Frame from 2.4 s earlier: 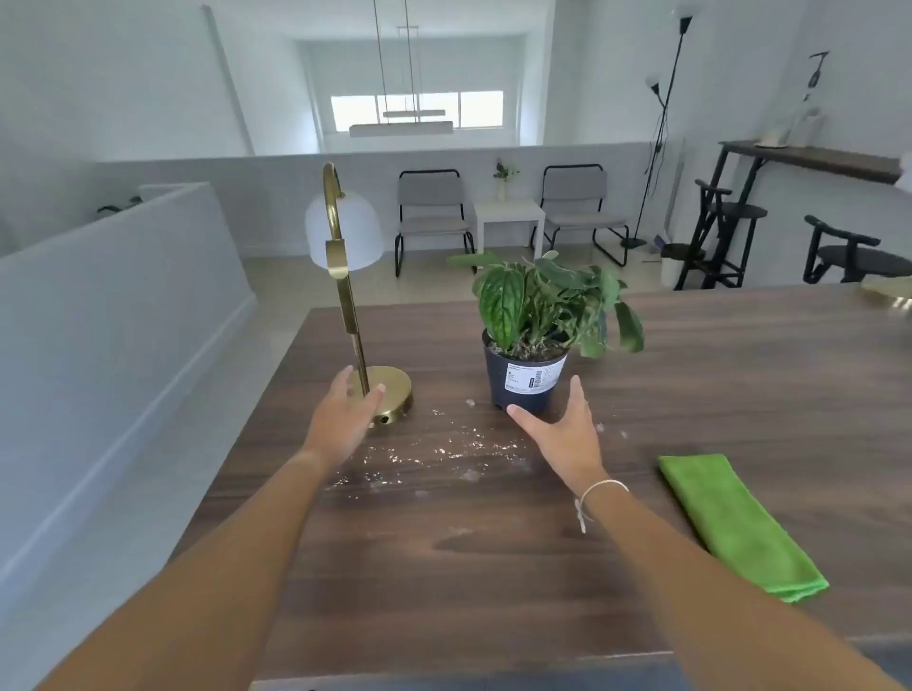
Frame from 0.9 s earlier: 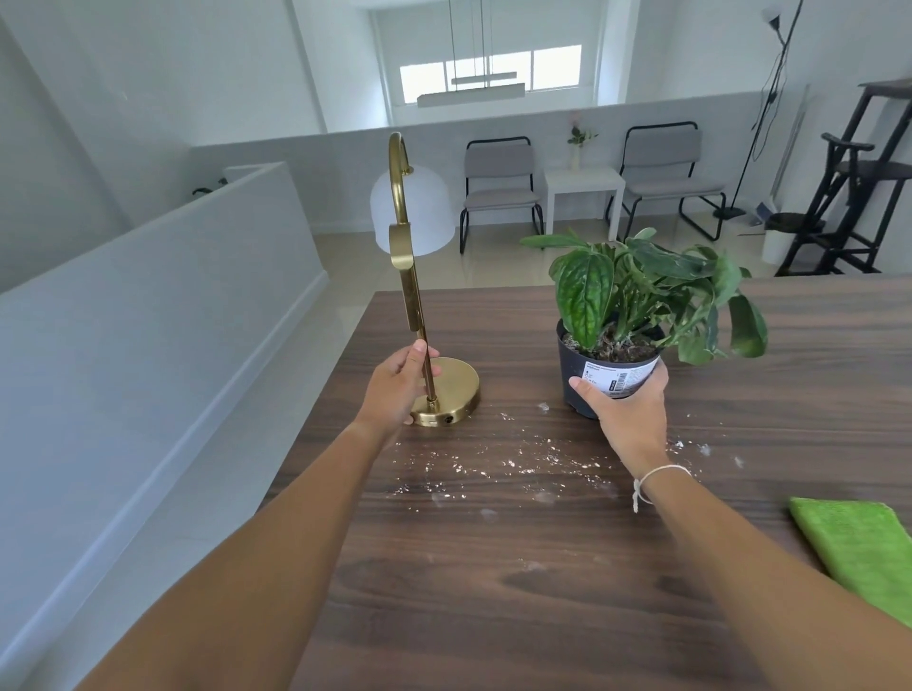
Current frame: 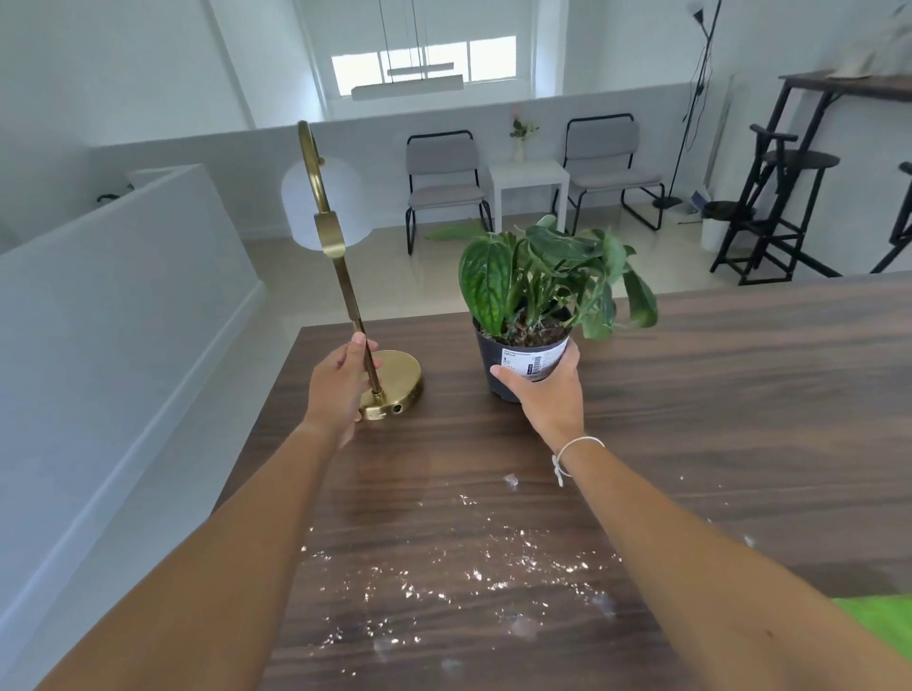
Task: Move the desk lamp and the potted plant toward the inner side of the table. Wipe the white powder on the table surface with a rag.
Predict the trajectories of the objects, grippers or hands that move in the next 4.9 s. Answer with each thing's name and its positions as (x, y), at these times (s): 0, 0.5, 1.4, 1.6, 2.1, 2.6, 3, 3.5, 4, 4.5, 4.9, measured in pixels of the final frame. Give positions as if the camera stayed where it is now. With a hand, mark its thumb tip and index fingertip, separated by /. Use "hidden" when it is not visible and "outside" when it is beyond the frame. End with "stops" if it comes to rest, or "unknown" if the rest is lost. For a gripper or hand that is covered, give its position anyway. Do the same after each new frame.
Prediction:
brass desk lamp with white shade: (343, 281) (350, 254) stops
leafy plant in dark pot: (533, 311) (515, 287) stops
green folded rag: (881, 621) (881, 621) (881, 621) (881, 621) (881, 621) (881, 621) (881, 621) (876, 600) (811, 547) (582, 534) (712, 491)
left hand: (360, 331)/(382, 347) (359, 308)/(379, 320) (350, 347)/(350, 342) (341, 369)/(341, 361) (314, 494)/(318, 466) outside outside outside outside outside outside
right hand: (492, 369)/(558, 335) (483, 338)/(544, 305) (506, 358)/(573, 321) (516, 378)/(578, 332) (559, 496)/(613, 416) outside/(748, 653) outside/(896, 632) (892, 669)/(876, 605) (849, 595)/(830, 563) (564, 604)/(542, 565) (690, 532)/(666, 488)

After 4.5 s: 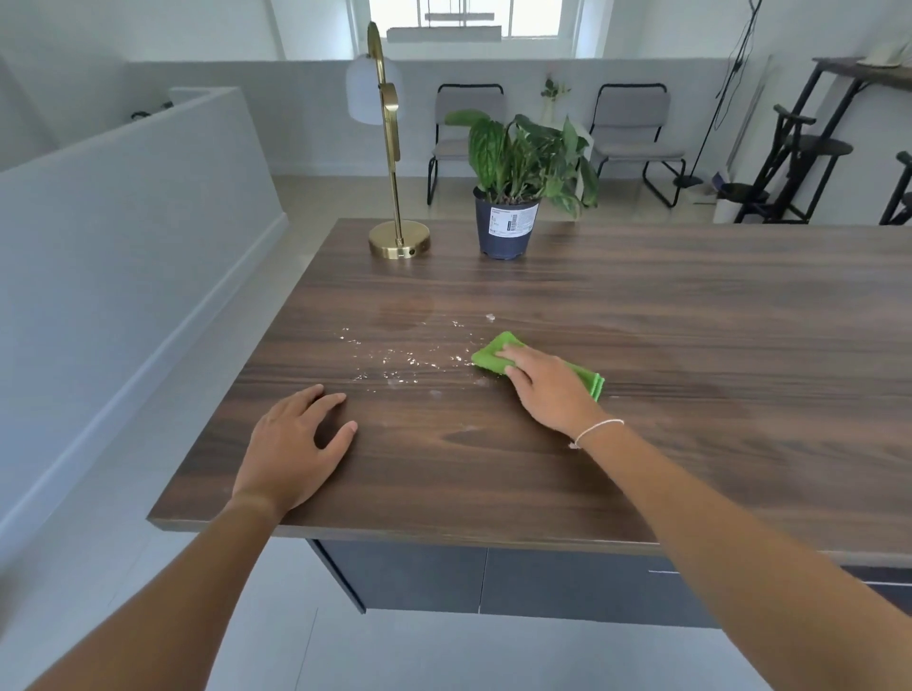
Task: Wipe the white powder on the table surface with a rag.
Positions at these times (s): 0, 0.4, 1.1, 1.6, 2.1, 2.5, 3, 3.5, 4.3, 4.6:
green folded rag: (537, 369) (639, 355) (596, 412) (642, 390) (596, 398) (457, 355) (493, 311) (465, 306) (366, 347) (510, 363)
left hand: (350, 424)/(343, 393) (350, 422)/(341, 393) (349, 426)/(341, 398) (348, 430)/(341, 399) (302, 408)/(301, 385) (310, 384)/(308, 357) (312, 379)/(313, 352) (300, 370)/(301, 349) (270, 394)/(272, 367) (276, 401)/(274, 370)
right hand: (512, 369)/(502, 354) (604, 346)/(597, 326) (564, 413)/(556, 386) (603, 384)/(598, 357) (547, 396)/(538, 372) (410, 352)/(404, 334) (450, 300)/(444, 286) (429, 303)/(415, 293) (331, 349)/(312, 336) (460, 369)/(445, 349)

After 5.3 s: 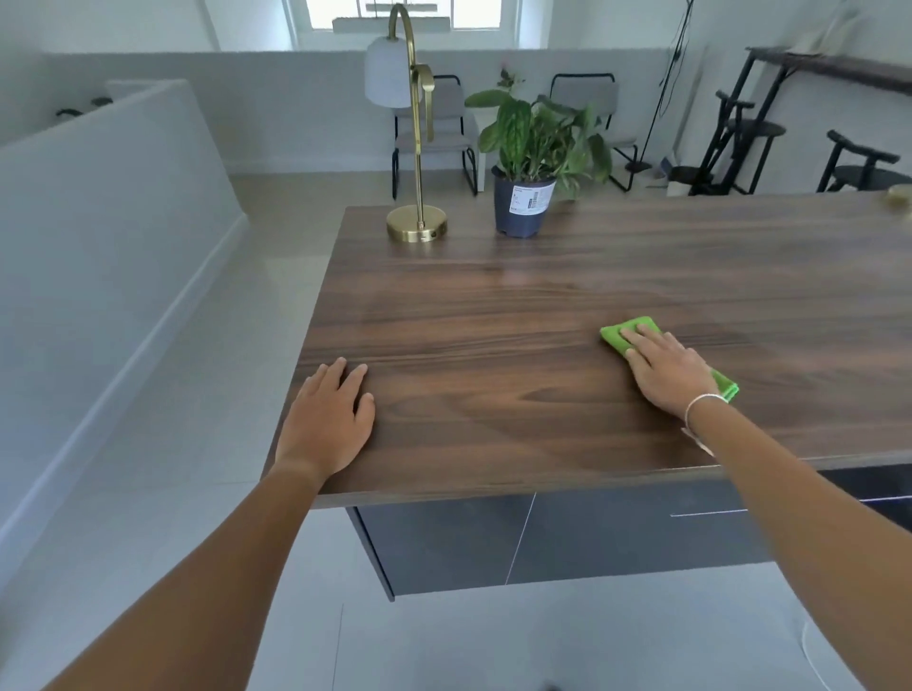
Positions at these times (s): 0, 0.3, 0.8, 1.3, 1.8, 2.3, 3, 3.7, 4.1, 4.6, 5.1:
green folded rag: (668, 362) (498, 400) (644, 358) (680, 317) (668, 288) (615, 289) (530, 290) (424, 369) (504, 363) (498, 364) (371, 369)
left hand: (366, 392)/(359, 361) (364, 391)/(361, 360) (457, 357)/(452, 330) (498, 341)/(489, 319) (502, 335)/(491, 315) (503, 336)/(494, 313) (326, 401)/(309, 374) (301, 398)/(299, 379) (315, 398)/(313, 381) (290, 407)/(291, 386) (278, 396)/(300, 400)
right hand: (630, 349)/(624, 328) (461, 409)/(449, 379) (604, 353)/(599, 327) (649, 308)/(639, 289) (639, 282)/(628, 265) (592, 290)/(574, 277) (499, 289)/(486, 275) (387, 379)/(373, 357) (463, 365)/(449, 343) (456, 368)/(443, 350) (347, 394)/(316, 383)

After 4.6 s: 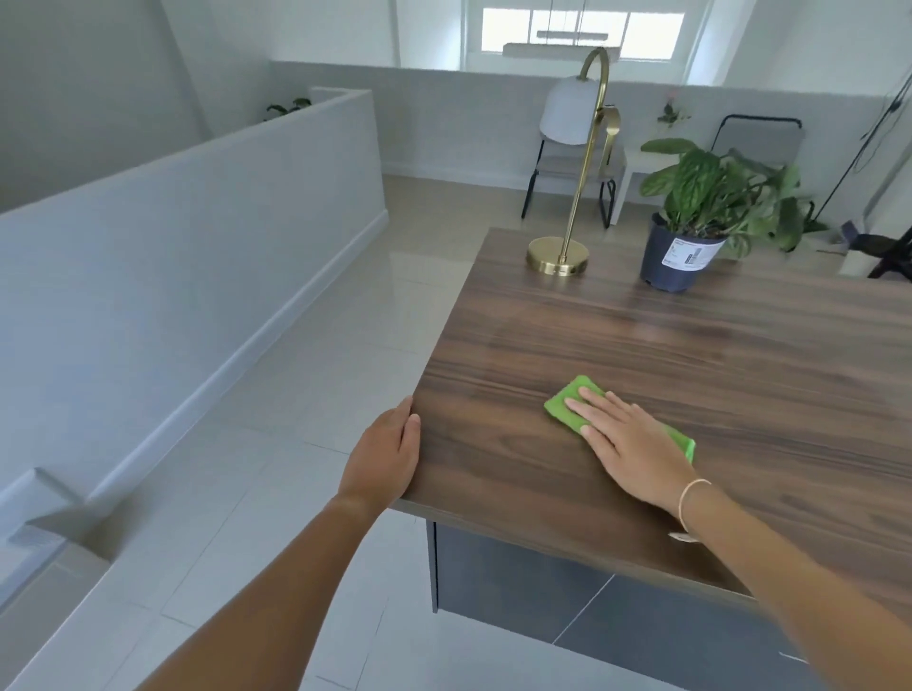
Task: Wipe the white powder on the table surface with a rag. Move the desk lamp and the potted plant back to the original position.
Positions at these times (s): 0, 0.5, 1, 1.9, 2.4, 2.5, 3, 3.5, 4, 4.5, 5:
green folded rag: (620, 425) (487, 400) (460, 379) (656, 441) outside outside outside outside stops
left hand: (413, 413)/(415, 391) (406, 401)/(420, 407) (391, 395)/(407, 425) (466, 381)/(465, 380) (599, 416)/(583, 392) (622, 430)/(604, 404) (628, 445)/(612, 410) (636, 437)/(619, 407) (606, 360)/(587, 332) (570, 255)/(561, 244) (575, 236)/(562, 226)
right hand: (578, 418)/(564, 394) (466, 416)/(437, 395) (431, 384)/(412, 365) (622, 435)/(611, 404) outside outside outside outside (778, 350)/(793, 323) (674, 279)/(724, 273) (659, 253)/(724, 252)

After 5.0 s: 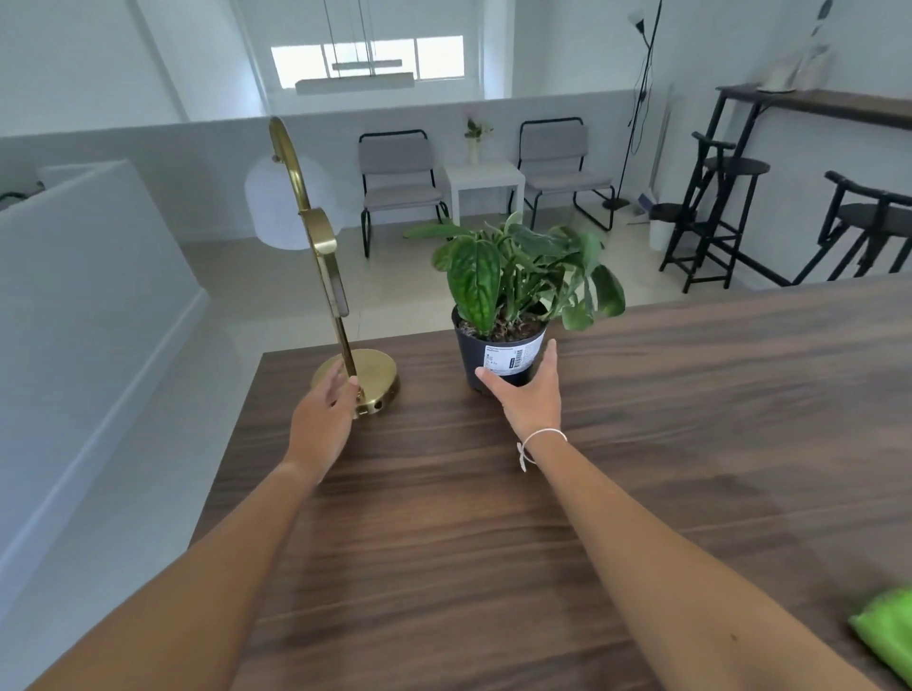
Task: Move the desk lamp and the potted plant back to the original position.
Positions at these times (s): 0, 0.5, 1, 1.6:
brass desk lamp with white shade: (328, 275) (329, 273) (326, 303) (328, 362)
leafy plant in dark pot: (507, 309) (507, 307) (533, 354) (608, 421)
left hand: (358, 378)/(343, 358) (351, 362)/(369, 364) (349, 392)/(366, 403) (358, 462)/(379, 452)
right hand: (478, 369)/(554, 338) (465, 365)/(535, 329) (497, 420)/(561, 367) (574, 519)/(631, 443)

